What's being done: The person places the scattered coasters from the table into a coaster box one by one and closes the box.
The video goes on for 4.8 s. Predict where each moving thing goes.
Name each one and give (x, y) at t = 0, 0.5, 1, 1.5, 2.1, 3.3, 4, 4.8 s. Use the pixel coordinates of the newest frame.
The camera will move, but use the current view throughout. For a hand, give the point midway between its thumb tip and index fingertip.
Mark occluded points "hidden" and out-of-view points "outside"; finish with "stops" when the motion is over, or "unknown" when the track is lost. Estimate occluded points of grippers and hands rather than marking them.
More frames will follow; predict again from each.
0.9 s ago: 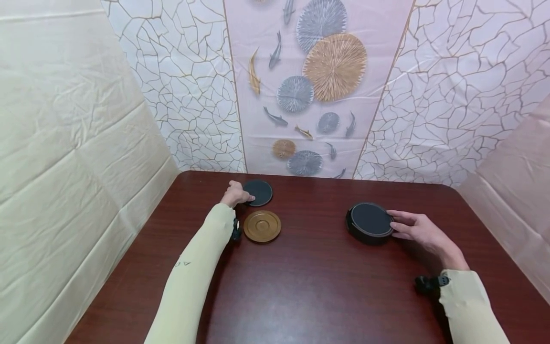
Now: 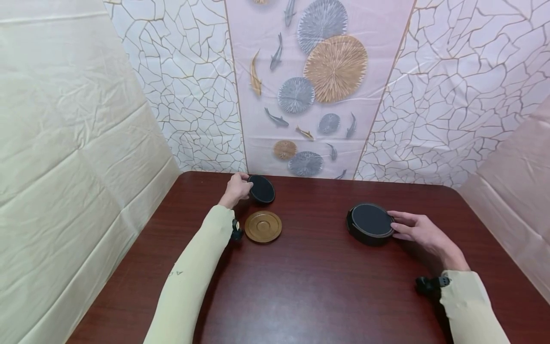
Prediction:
black round coaster: (261, 189) (270, 185) (281, 185) (293, 187) (317, 194) (357, 204) (370, 215) (372, 217)
left hand: (257, 180) (263, 178) (273, 179) (285, 180) (308, 185) (346, 194) (358, 206) (359, 210)

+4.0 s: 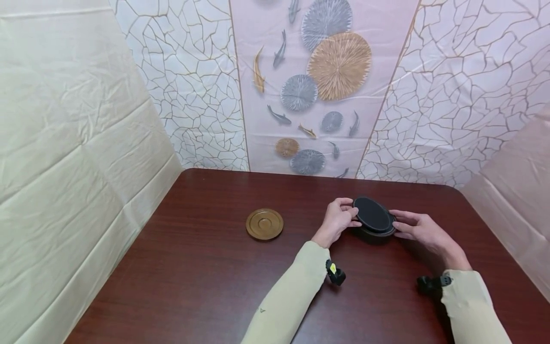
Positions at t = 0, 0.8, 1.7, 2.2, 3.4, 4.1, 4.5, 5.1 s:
brown wooden coaster: (265, 224) (265, 224) (265, 224) (265, 224) (265, 224) (261, 222) (262, 223) (278, 211)
left hand: (360, 204) (361, 209) (346, 204) (314, 187) (272, 216) (273, 230) (274, 230) (289, 217)

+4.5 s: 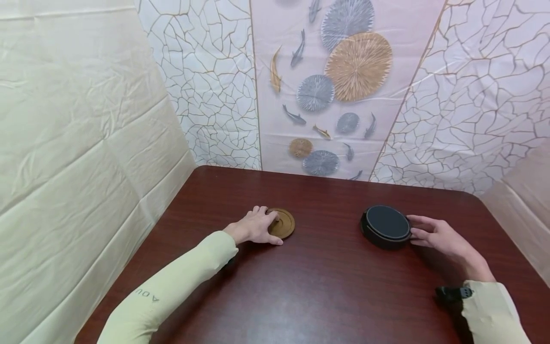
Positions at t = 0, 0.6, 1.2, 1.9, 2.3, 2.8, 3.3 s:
brown wooden coaster: (278, 223) (294, 212) (334, 204) (371, 211) (385, 214) (392, 220) (393, 220)
left hand: (286, 230) (301, 218) (340, 211) (376, 219) (392, 221) (400, 227) (402, 227)

